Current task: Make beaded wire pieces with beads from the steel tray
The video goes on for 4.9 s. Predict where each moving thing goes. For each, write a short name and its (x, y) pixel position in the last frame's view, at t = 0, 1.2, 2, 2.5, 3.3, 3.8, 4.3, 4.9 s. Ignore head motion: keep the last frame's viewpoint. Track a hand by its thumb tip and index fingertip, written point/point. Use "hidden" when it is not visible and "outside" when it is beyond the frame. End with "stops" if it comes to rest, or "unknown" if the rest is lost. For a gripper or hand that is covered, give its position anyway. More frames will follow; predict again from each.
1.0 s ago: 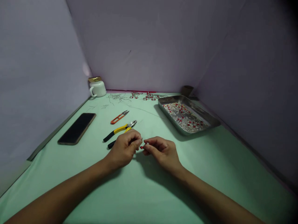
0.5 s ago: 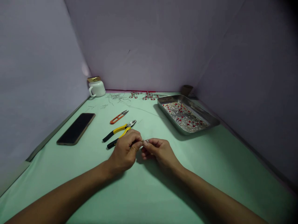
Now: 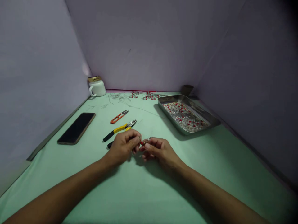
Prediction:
small wire piece with red and silver beads: (144, 142) (144, 141) (144, 140) (145, 142) (146, 150) (146, 150) (145, 150) (146, 146)
left hand: (141, 137)/(140, 144) (142, 137)/(140, 141) (141, 137)/(142, 140) (143, 138)/(143, 143) (145, 147)/(142, 152) (146, 148)/(142, 153) (146, 147)/(142, 152) (147, 144)/(143, 145)
right hand: (143, 145)/(142, 146) (149, 137)/(148, 137) (151, 137)/(148, 134) (151, 140)/(149, 141) (146, 147)/(147, 148) (146, 148)/(147, 149) (146, 147)/(147, 149) (149, 140)/(148, 142)

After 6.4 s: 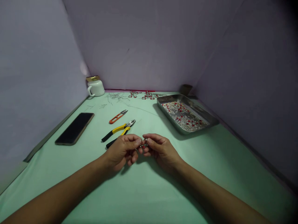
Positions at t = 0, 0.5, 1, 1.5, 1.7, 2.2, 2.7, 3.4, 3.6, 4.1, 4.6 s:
left hand: (142, 140)/(142, 146) (144, 142)/(142, 149) (144, 148)/(141, 152) (144, 148)/(140, 153) (145, 147)/(140, 153) (144, 146)/(143, 147) (143, 147)/(144, 150) (144, 148)/(146, 149) (145, 146)/(147, 149) (143, 143)/(145, 141) (144, 143)/(144, 139)
right hand: (146, 140)/(143, 137) (146, 142)/(144, 140) (144, 147)/(142, 146) (144, 149)/(143, 148) (144, 149)/(144, 148) (144, 144)/(145, 146) (143, 148)/(146, 148) (144, 151)/(144, 154) (145, 152)/(143, 155) (145, 140)/(146, 140) (144, 142)/(146, 140)

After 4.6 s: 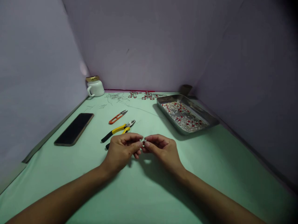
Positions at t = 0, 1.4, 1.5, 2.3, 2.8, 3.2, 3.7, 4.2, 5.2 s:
small wire piece with red and silver beads: (143, 143) (143, 147) (142, 147) (142, 149) (142, 150) (142, 146) (142, 146) (142, 148) (141, 149)
left hand: (144, 143)/(143, 139) (144, 146)/(143, 149) (144, 147)/(142, 151) (141, 146)/(143, 150) (140, 148)/(143, 150) (143, 144)/(145, 148) (143, 144)/(144, 145) (142, 145)/(143, 147) (141, 146)/(139, 148)
right hand: (144, 143)/(145, 141) (142, 147)/(144, 146) (142, 147)/(144, 146) (141, 150)/(143, 149) (141, 152)/(142, 152) (141, 147)/(144, 146) (143, 147)/(145, 144) (141, 149)/(144, 147) (140, 149)/(144, 147)

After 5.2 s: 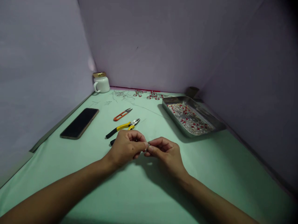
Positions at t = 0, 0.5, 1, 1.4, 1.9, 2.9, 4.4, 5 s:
small wire piece with red and silver beads: (147, 147) (148, 148) (148, 147) (148, 149) (149, 143) (149, 144) (148, 143) (154, 135)
left hand: (147, 145)/(146, 146) (148, 146)/(148, 148) (149, 145)/(147, 152) (147, 146)/(148, 154) (149, 143)/(149, 141) (151, 145)/(150, 144) (149, 141)/(148, 140) (126, 131)/(124, 131)
right hand: (146, 147)/(150, 146) (147, 147)/(150, 147) (148, 148)/(151, 147) (146, 152)/(150, 151) (150, 146)/(152, 145) (147, 147)/(152, 147) (148, 145)/(149, 144) (153, 139)/(156, 137)

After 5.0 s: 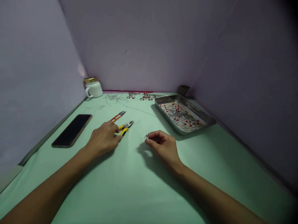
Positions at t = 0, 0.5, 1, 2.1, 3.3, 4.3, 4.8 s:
small wire piece with red and silver beads: (146, 136) (151, 131) (156, 128) (153, 131) (142, 142) (140, 144) (142, 142)
yellow and black pliers: (120, 131) (123, 130) (133, 134) (132, 147) (122, 134) stops
left hand: (119, 135)/(118, 135) (116, 142)/(125, 133) (121, 142)/(134, 132) (121, 169)/(127, 160) (139, 143)/(140, 147) (137, 144)/(137, 149) (141, 144)/(140, 148)
right hand: (145, 140)/(148, 138) (150, 133)/(152, 133) (156, 129)/(157, 130) (152, 134)/(154, 133) (146, 144)/(139, 143) (144, 145)/(139, 137) (142, 146)/(142, 141)

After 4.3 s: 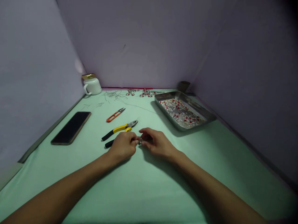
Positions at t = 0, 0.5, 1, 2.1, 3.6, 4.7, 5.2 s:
right hand: (143, 142)/(138, 133) (142, 142)/(142, 137) (147, 143)/(143, 144) (145, 144)/(145, 145) (145, 143)/(145, 144) (149, 134)/(144, 133) (149, 133)/(146, 134)

